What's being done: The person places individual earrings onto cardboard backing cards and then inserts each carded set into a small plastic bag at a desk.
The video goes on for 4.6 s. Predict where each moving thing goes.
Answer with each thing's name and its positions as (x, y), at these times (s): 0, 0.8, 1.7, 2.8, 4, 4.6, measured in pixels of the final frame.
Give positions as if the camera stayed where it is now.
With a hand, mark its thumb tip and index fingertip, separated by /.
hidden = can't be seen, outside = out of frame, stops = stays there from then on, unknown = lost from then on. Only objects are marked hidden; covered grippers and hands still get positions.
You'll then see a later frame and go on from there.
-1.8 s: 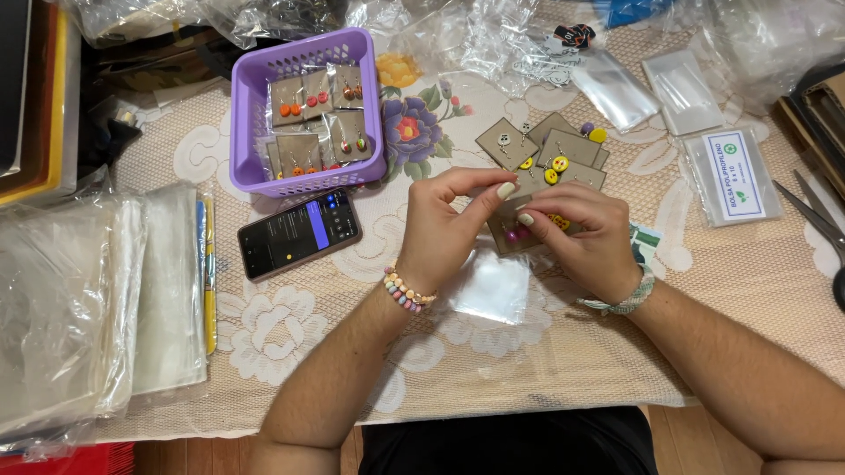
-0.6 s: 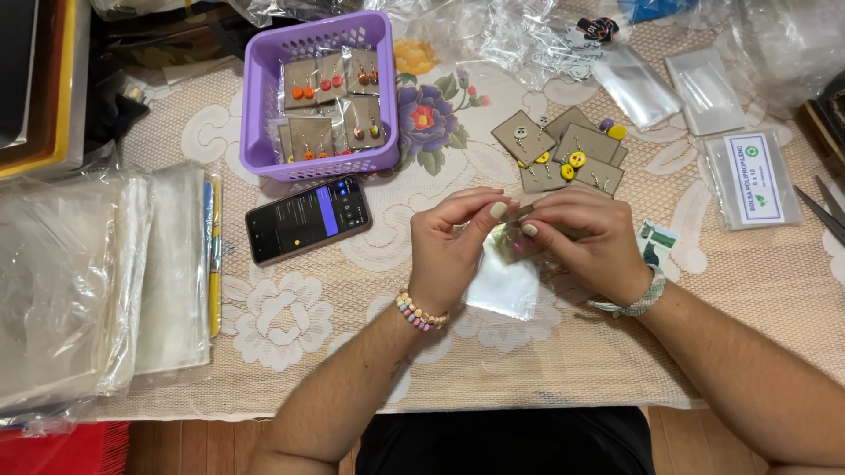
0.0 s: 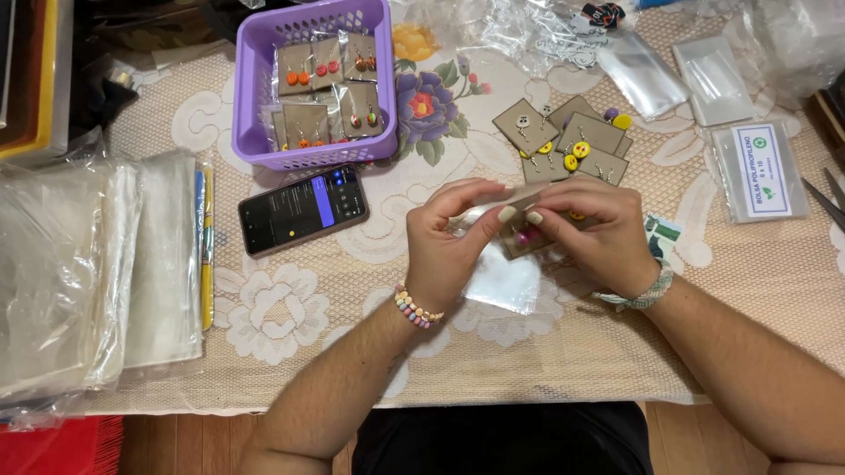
card with magenta earrings: (524, 228) (516, 233) (581, 183) (571, 207) (556, 201) (561, 197)
small clear plastic bag: (486, 218) (493, 223) (507, 242) stops
left hand: (512, 209)/(503, 192) (509, 201)/(508, 191) (523, 231)/(519, 220) (526, 232)/(519, 222) (520, 228)/(509, 211) (520, 231)/(513, 213)
right hand: (530, 211)/(529, 213) (521, 218)/(522, 223) (605, 189)/(656, 155) (594, 210)/(638, 190) (584, 207)/(614, 184) (588, 201)/(615, 179)

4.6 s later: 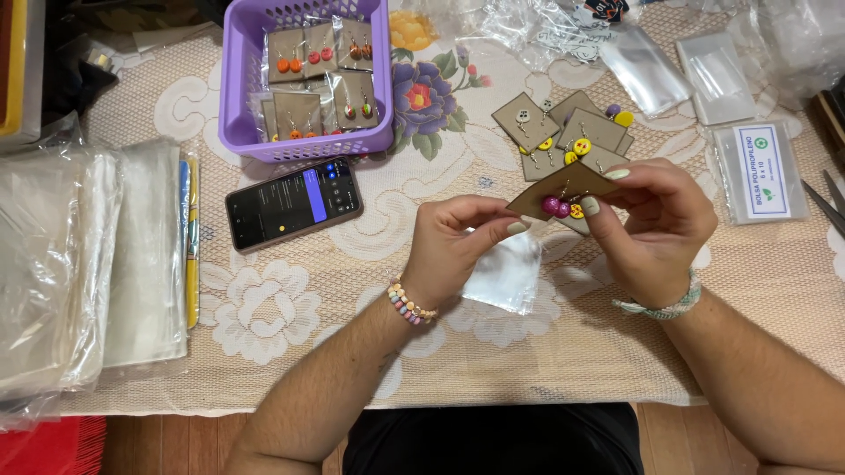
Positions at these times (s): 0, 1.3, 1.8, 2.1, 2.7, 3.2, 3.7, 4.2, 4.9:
card with magenta earrings: (562, 194) (528, 205) (513, 216) (511, 218) (510, 204) (515, 226) (506, 230) (506, 231) (501, 240)
left hand: (519, 228)/(513, 209) (538, 245)/(515, 182) (518, 233)/(495, 162) (519, 233)/(496, 170) (518, 225)/(528, 179) (523, 248)/(533, 179) (512, 241)/(528, 188) (501, 227)/(520, 192) (500, 218)/(503, 193)
right hand: (591, 199)/(619, 177) (550, 202)/(560, 176) (527, 225)/(534, 203) (521, 228)/(526, 215) (538, 222)/(547, 201) (533, 224)/(537, 203) (525, 226)/(526, 205) (526, 223)/(530, 216) (517, 240)/(516, 236)

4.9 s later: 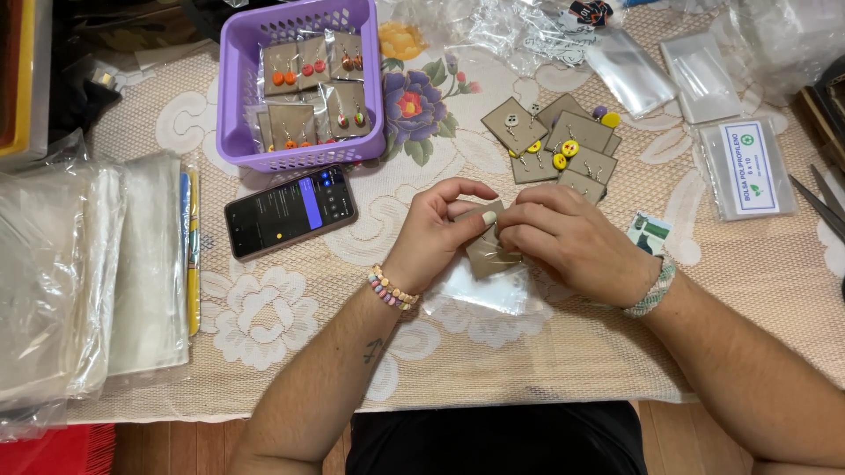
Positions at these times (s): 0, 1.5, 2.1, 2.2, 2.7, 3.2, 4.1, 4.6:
card with magenta earrings: (492, 243) (532, 275) (502, 254) (498, 257) (491, 253) (489, 257) (492, 280) (536, 218)
small clear plastic bag: (492, 251) (532, 277) (502, 254) (498, 257) (491, 253) (489, 257) (494, 277) (536, 218)
left hand: (491, 221)/(493, 197) (513, 246)/(517, 236) (498, 222)/(504, 183) (499, 224)/(504, 181) (499, 219)/(498, 179) (498, 221)/(495, 174) (504, 228)/(503, 180) (508, 242)/(520, 190)
right hand: (506, 242)/(507, 238) (517, 222)/(516, 217) (511, 236)/(527, 231) (511, 240)/(521, 235) (512, 243)/(521, 239) (517, 247)/(528, 245) (519, 285)/(520, 267) (555, 196)/(568, 197)

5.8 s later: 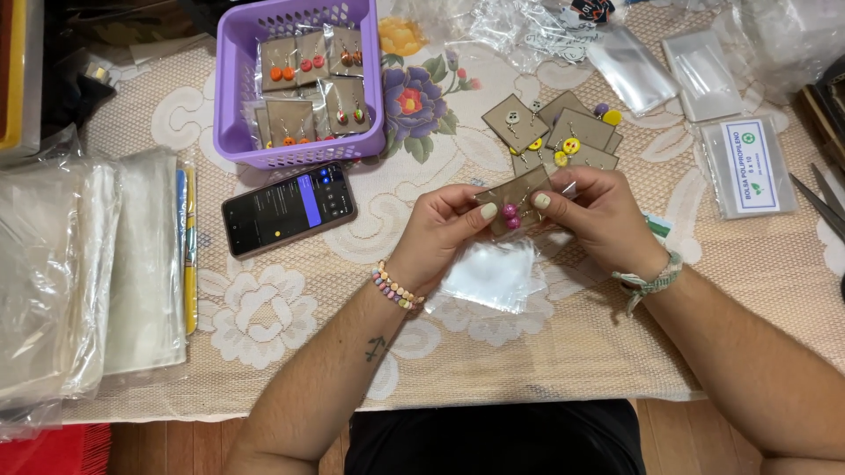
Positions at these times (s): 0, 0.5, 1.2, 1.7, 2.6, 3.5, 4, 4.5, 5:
card with magenta earrings: (516, 202) (516, 210) (507, 211) (510, 208) (422, 155) (284, 65) (278, 69) stops
small clear plastic bag: (519, 202) (516, 210) (507, 211) (510, 208) (422, 152) (284, 62) (279, 67) stops
left hand: (495, 208)/(500, 198) (514, 219)/(508, 186) (483, 187)/(493, 187) (486, 203)/(493, 193) (400, 154)/(402, 141) (273, 44)/(260, 38) (368, 137)/(381, 141) (456, 263)/(459, 226) (447, 213)/(454, 207)
right hand: (530, 196)/(531, 194) (525, 204)/(526, 199) (531, 201)/(526, 201) (532, 195)/(527, 185) (547, 188)/(545, 185) (534, 202)/(530, 191) (581, 145)/(584, 135) (486, 286)/(487, 239) (491, 256)/(483, 205)

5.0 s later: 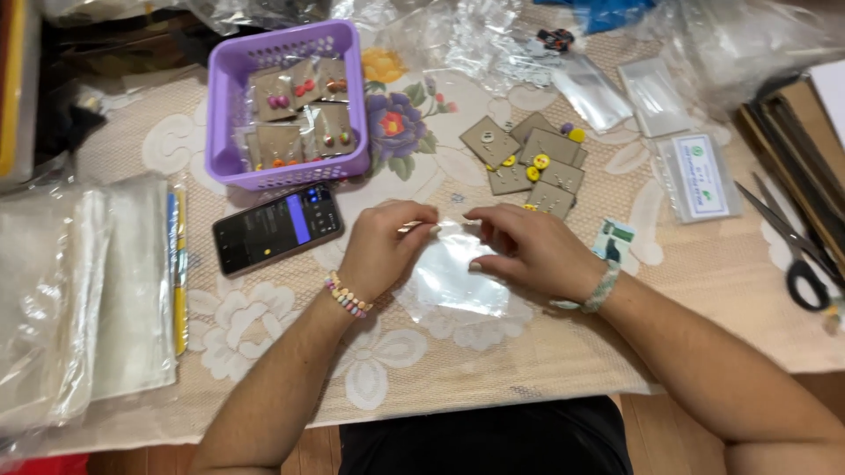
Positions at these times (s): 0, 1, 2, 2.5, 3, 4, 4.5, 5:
small clear plastic bag: (450, 251) (476, 223) (448, 211) (452, 205) (458, 203) (462, 223) stops
small green and white packet: (613, 243) (613, 243) (613, 243) (613, 244) (529, 56) stops
left hand: (434, 227)/(440, 220) (466, 209)/(472, 191) (435, 176)/(432, 175) (439, 177)/(434, 180) (440, 181)/(440, 177) (468, 198)/(468, 196) (468, 196)/(469, 175) (470, 197)/(473, 188)
right hand: (477, 264)/(467, 218) (492, 182)/(497, 174) (562, 216)/(555, 181) (620, 230)/(621, 224) (543, 29)/(555, 8) (470, 208)/(470, 201) (469, 205)/(470, 192) (473, 206)/(471, 206)

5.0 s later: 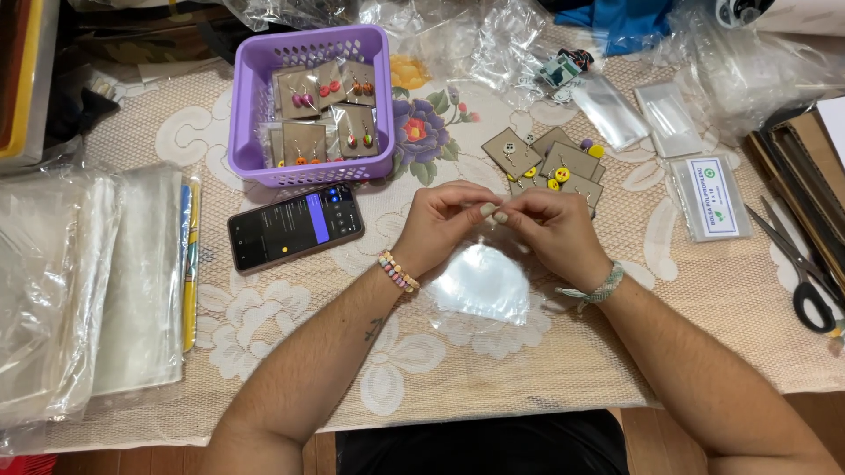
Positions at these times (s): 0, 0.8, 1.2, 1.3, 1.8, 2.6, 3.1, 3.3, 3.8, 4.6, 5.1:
small clear plastic bag: (486, 235) (493, 233) (494, 219) (494, 219) (488, 211) (470, 189) (470, 185) (473, 189) (474, 192) (469, 208) (469, 211)
card with white button earrings: (511, 152) (511, 152) (511, 152) (511, 152) (511, 152) (509, 152) (500, 153) (515, 143) (536, 173) (495, 232) (496, 243)
left hand: (498, 206)/(500, 198) (504, 217)/(501, 206) (494, 206)/(495, 193) (494, 207)/(496, 191) (479, 191)/(483, 182) (449, 167)/(462, 162) (447, 166)/(455, 160) (451, 170)/(456, 163) (456, 170)/(466, 168) (471, 177)/(481, 172) (474, 180)/(480, 173)
right hand: (498, 215)/(496, 215) (497, 212)/(499, 206) (514, 197)/(515, 192) (514, 199)/(516, 190) (563, 168)/(560, 154) (510, 171)/(540, 153) (514, 167)/(525, 147) (531, 140)/(524, 131) (539, 151)/(531, 146) (492, 207)/(493, 197) (490, 214)/(489, 208)

